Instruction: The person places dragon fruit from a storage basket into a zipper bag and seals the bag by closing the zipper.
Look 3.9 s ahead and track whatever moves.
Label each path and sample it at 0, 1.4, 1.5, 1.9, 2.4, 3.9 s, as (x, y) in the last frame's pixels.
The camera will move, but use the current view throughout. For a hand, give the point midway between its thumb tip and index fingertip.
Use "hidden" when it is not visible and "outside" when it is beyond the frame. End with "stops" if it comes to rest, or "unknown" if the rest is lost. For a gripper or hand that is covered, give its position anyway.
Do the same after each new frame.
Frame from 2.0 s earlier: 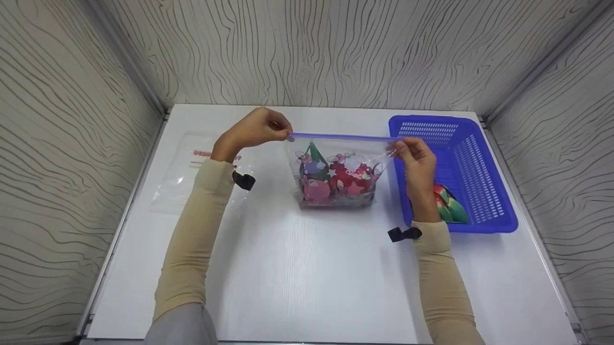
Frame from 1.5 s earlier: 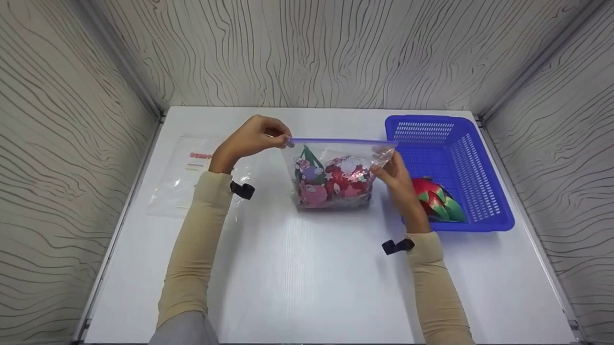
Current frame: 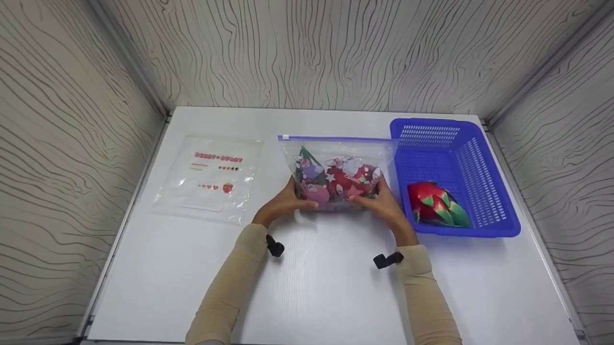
filled cartoon-print bag with purple zipper: (338, 177) (336, 167) (336, 166) (333, 160) (331, 156) (326, 148)
left hand: (316, 193) (322, 188) (321, 187) (316, 180) (317, 172) (306, 165)
right hand: (368, 190) (367, 184) (367, 181) (364, 176) (363, 171) (360, 162)

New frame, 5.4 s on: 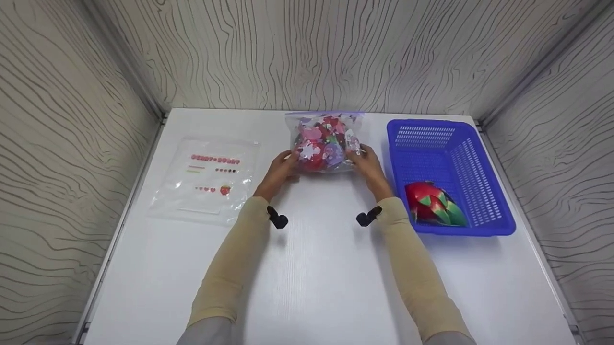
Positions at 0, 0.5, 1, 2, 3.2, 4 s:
clear strawberry-print zipper bag: (207, 178) (207, 178) (207, 178) (207, 178) (219, 177) (229, 184)
left hand: (302, 160) (291, 163) (268, 164) (219, 172) (189, 193) (196, 191)
right hand: (362, 156) (367, 157) (351, 161) (299, 184) (274, 197) (278, 196)

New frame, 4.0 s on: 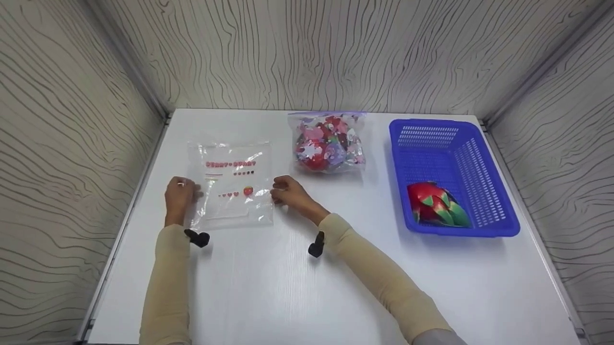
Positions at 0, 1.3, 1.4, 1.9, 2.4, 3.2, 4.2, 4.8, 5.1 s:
clear strawberry-print zipper bag: (231, 183) (238, 179) (240, 177) (249, 173) (255, 172) (270, 170) (277, 167) (282, 166) (283, 166)
left hand: (199, 191) (206, 182) (206, 178) (215, 169) (222, 162) (237, 155) (246, 146) (252, 134) (276, 137)
right hand: (280, 195) (286, 184) (288, 183) (299, 177) (305, 165) (317, 155) stops

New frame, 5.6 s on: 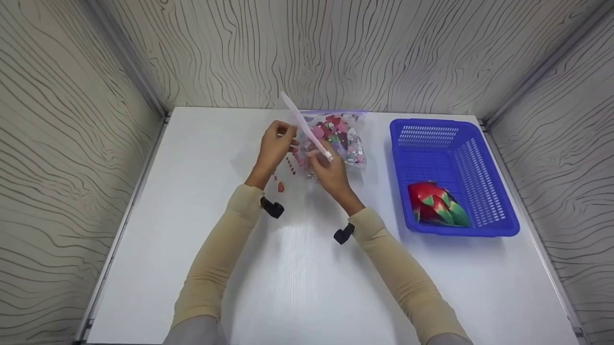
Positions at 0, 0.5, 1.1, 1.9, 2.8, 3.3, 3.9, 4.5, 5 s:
left hand: (301, 136) (307, 137) (306, 141) (316, 145) (307, 143) (284, 133) (285, 135) (293, 139) (293, 140)
right hand: (317, 157) (313, 160) (316, 161) (322, 149) (326, 150) (339, 151) (334, 152) (334, 149) (344, 147)

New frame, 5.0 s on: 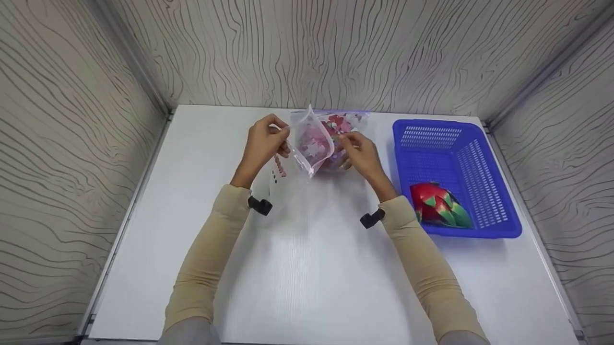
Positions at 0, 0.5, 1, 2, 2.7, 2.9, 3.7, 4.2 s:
right hand: (347, 146) (356, 145) (366, 147) (396, 155) (413, 165) (418, 171) (428, 186) (426, 195)

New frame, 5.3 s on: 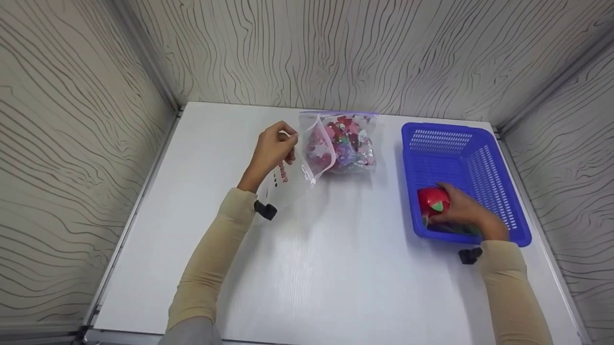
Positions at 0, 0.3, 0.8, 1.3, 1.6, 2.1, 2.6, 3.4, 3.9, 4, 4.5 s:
red and green dragon fruit: (439, 207) (439, 206) (438, 204) (437, 195) (438, 187) (438, 172) (438, 165) (427, 157) (420, 153) (418, 152) (411, 149)
right hand: (439, 210) (441, 210) (441, 208) (443, 202) (443, 193) (445, 180) (445, 173) (432, 165) (424, 160) (424, 159) (415, 157)

